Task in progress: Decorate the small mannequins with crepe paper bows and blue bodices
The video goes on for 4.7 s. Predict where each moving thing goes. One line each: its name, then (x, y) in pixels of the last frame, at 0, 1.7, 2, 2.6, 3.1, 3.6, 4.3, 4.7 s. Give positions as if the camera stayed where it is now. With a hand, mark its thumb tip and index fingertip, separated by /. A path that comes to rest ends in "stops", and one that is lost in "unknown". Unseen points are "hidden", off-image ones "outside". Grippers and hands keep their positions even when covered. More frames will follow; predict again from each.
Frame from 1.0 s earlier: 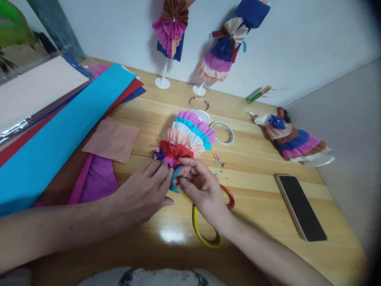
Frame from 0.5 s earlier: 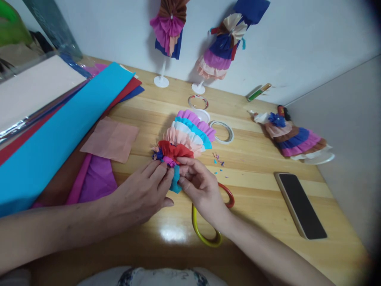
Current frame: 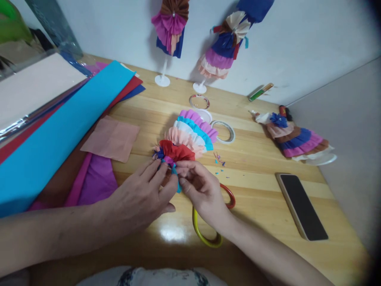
left hand: (171, 202)/(174, 177) (167, 183)/(170, 151) unknown
right hand: (179, 178)/(175, 168) (175, 182)/(175, 149) (175, 180)/(175, 148) (178, 177)/(174, 148) (188, 176)/(182, 151) (184, 177)/(177, 152) (184, 176)/(175, 153) (176, 173)/(162, 156)

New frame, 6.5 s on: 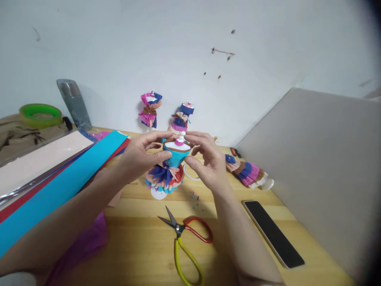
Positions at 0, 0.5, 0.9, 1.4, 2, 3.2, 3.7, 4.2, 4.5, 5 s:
mannequin in tiered ruffled dress with turquoise bodice: (168, 168) (167, 171) (168, 171) (168, 173) (168, 171) (168, 173) (167, 171) (168, 171) (168, 165) (166, 148)
left hand: (173, 153)/(175, 136) (170, 152)/(169, 147) (171, 154)/(171, 153) (174, 153)/(172, 156) (172, 148)/(170, 152) (176, 150)/(168, 155) (171, 151)/(171, 135) (175, 151)/(176, 132) (166, 134)/(166, 122) (136, 117)/(141, 119)
right hand: (183, 157)/(183, 139) (185, 156)/(182, 149) (185, 159)/(184, 153) (181, 155)/(183, 157) (189, 151)/(186, 147) (180, 156)/(182, 149) (191, 146)/(188, 137) (184, 149)/(190, 129) (176, 143)/(182, 125) (173, 127)/(177, 119)

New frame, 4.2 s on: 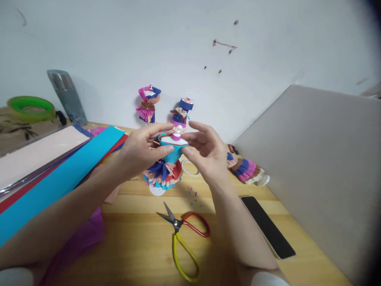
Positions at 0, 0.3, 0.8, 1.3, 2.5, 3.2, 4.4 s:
mannequin in tiered ruffled dress with turquoise bodice: (166, 167) (166, 161) (164, 144) stops
long turquoise crepe paper sheet: (58, 183) (58, 183) (58, 183) (58, 183) (58, 183) (61, 192) (66, 189)
left hand: (174, 147)/(175, 127) (165, 129)/(164, 117) (133, 112)/(138, 113) (98, 86)/(112, 97) (124, 173)/(123, 175) (107, 151)/(102, 152) (99, 149)/(95, 144)
right hand: (183, 145)/(189, 124) (175, 138)/(181, 120) (171, 122)/(176, 114) (189, 131)/(192, 123) (156, 217)/(159, 223) (151, 243)/(160, 252) (149, 248)/(157, 255)

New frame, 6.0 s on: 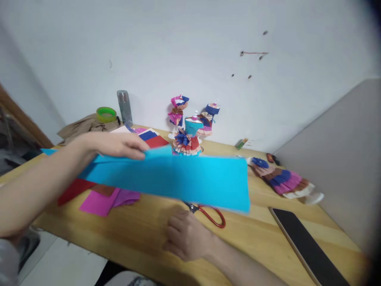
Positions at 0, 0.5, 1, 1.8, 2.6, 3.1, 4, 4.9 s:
mannequin in tiered ruffled dress with turquoise bodice: (188, 140) (188, 140) (188, 140) (189, 141) (189, 147) (188, 148) (186, 149) (185, 150)
long turquoise crepe paper sheet: hidden (162, 190) (158, 181) stops
right hand: (161, 241)/(172, 241) (150, 276)/(171, 262) (209, 155)/(211, 160) (194, 125)/(196, 119) (199, 129)/(197, 127) (203, 129)/(204, 122) (196, 137)/(196, 138) (193, 138)/(194, 142)

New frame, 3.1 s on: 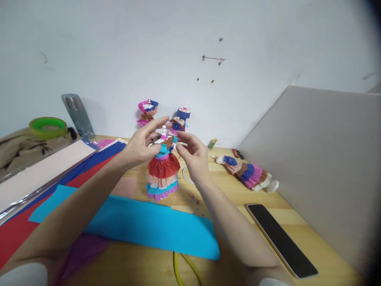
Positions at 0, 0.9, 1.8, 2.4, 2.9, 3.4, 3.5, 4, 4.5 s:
left hand: (163, 147)/(171, 118) (162, 143)/(165, 120) (161, 144)/(165, 122) (162, 144)/(166, 122) (162, 144)/(165, 123) (162, 145)/(166, 123) (163, 146)/(167, 124) (167, 160)/(172, 125) (165, 153)/(173, 125)
right hand: (176, 144)/(176, 135) (170, 153)/(170, 155) (166, 154)/(168, 159) (163, 153)/(168, 160) (165, 155)/(168, 162) (172, 148)/(173, 154) (173, 143)/(175, 153) (176, 147)/(178, 158) (170, 156)/(173, 165)

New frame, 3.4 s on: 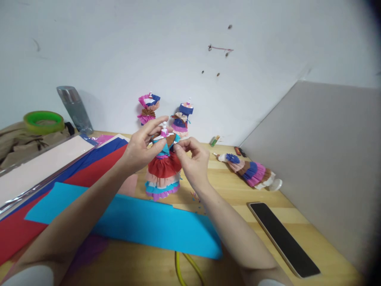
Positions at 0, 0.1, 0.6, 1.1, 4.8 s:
left hand: (165, 142)/(168, 119) (165, 143)/(170, 119) (170, 159)/(176, 120) (167, 151)/(176, 120) unknown
right hand: (175, 145)/(176, 152) (176, 140)/(178, 151) (179, 145)/(182, 156) (173, 154)/(176, 163) (190, 212)/(186, 216)

